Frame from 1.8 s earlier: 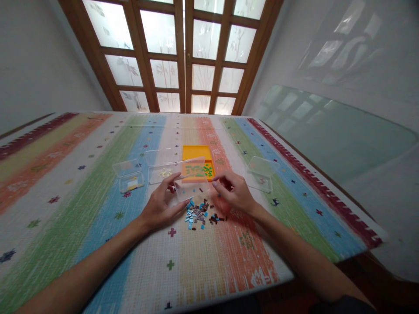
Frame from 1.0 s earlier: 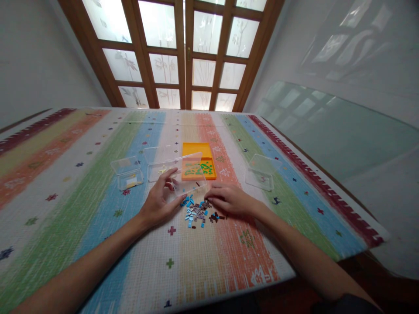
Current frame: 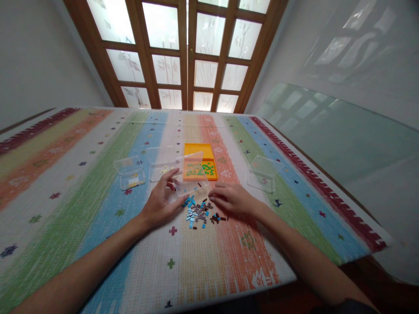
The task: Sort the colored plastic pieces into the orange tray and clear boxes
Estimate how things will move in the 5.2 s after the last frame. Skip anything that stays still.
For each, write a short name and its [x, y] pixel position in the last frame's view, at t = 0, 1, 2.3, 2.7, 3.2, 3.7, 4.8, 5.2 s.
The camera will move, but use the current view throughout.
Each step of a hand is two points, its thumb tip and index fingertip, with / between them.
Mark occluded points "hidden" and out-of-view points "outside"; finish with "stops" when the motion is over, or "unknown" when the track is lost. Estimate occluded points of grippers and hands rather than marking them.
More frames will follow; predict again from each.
clear plastic box with hinged lid: [190, 178] [190, 178] [191, 179] [194, 181] [198, 191] [196, 184] [193, 180] [197, 186]
small brown plastic piece: hidden hidden [208, 199] [210, 190] [208, 190] [207, 191] [205, 189] hidden
left hand: [186, 195]/[179, 170] [186, 195]/[180, 170] [187, 195]/[181, 171] [187, 197]/[183, 173] [190, 207]/[192, 181] [188, 200]/[185, 175] [187, 197]/[183, 172] [189, 202]/[187, 176]
right hand: [212, 198]/[210, 202] [215, 200]/[211, 202] [210, 202]/[209, 200] [213, 198]/[210, 197] [208, 192]/[207, 191] [214, 188]/[209, 190] [214, 207]/[211, 210] [214, 194]/[210, 194]

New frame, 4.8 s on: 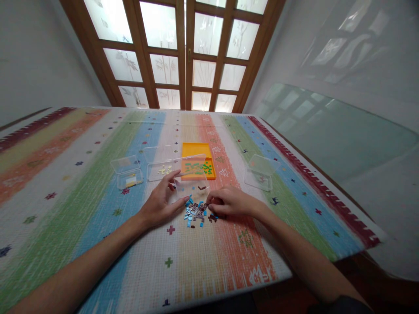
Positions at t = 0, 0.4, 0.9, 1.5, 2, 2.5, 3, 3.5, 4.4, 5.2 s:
clear plastic box with hinged lid: [191, 179] [195, 185] [195, 185] [185, 174] [195, 185] [192, 181] [189, 179] [189, 179] [196, 186] [193, 185]
left hand: [185, 196]/[181, 171] [187, 201]/[185, 176] [187, 200]/[185, 175] [184, 193]/[177, 167] [186, 203]/[186, 177] [186, 199]/[180, 172] [185, 195]/[179, 172] [183, 192]/[178, 171] [188, 204]/[188, 178] [185, 201]/[185, 176]
right hand: [212, 206]/[209, 209] [211, 193]/[208, 193] [215, 184]/[213, 185] [212, 201]/[210, 203] [210, 189]/[207, 190] [209, 185]/[206, 178] [208, 190]/[204, 180] [208, 208]/[205, 209] [209, 192]/[205, 193] [208, 199]/[202, 191]

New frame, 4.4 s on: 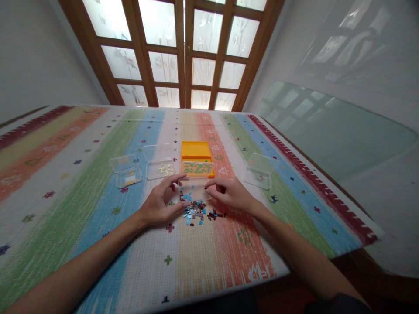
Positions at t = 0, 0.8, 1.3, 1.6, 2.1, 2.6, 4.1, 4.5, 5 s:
clear plastic box with hinged lid: [195, 184] [192, 183] [188, 179] [185, 176] [185, 176] [186, 176] [187, 177] [188, 177] [194, 183]
left hand: [187, 202]/[187, 176] [184, 199]/[184, 174] [187, 195]/[180, 170] [185, 191]/[177, 168] [184, 191]/[177, 168] [184, 192]/[177, 169] [185, 192]/[179, 169] [185, 192]/[179, 169] [188, 199]/[184, 175]
right hand: [208, 190]/[204, 191] [207, 197]/[201, 189] [208, 198]/[209, 198] [205, 207]/[200, 207] [204, 207]/[201, 206] [204, 209]/[204, 209] [207, 211]/[204, 212] [208, 206]/[203, 210] [209, 192]/[204, 193]

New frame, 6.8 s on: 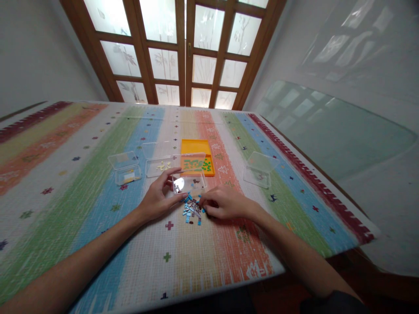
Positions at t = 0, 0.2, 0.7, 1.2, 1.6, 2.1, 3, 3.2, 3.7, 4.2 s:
right hand: [207, 208]/[201, 212] [202, 209]/[201, 213] [199, 202]/[205, 206] [199, 203]/[198, 203] [200, 197]/[202, 199] [206, 196]/[201, 195] [205, 196]/[200, 195] [204, 197]/[200, 198] [207, 187]/[202, 187] [203, 191]/[199, 191]

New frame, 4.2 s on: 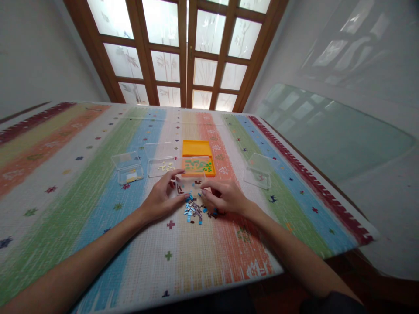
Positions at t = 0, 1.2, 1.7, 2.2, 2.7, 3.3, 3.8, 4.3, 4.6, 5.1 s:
clear plastic box with hinged lid: [192, 180] [196, 185] [197, 187] [197, 187] [197, 187] [196, 184] [189, 177] stops
left hand: [188, 194]/[185, 173] [190, 200]/[189, 177] [190, 201]/[191, 179] [190, 201]/[191, 179] [191, 202]/[191, 178] [190, 199]/[189, 176] [186, 190]/[181, 168] stops
right hand: [204, 191]/[200, 191] [203, 185]/[202, 186] [204, 187]/[204, 191] [205, 188]/[204, 192] [201, 191]/[201, 192] [201, 193]/[200, 194] [201, 208]/[195, 209] [200, 207]/[195, 208] [201, 206]/[192, 207] [199, 207]/[191, 209]

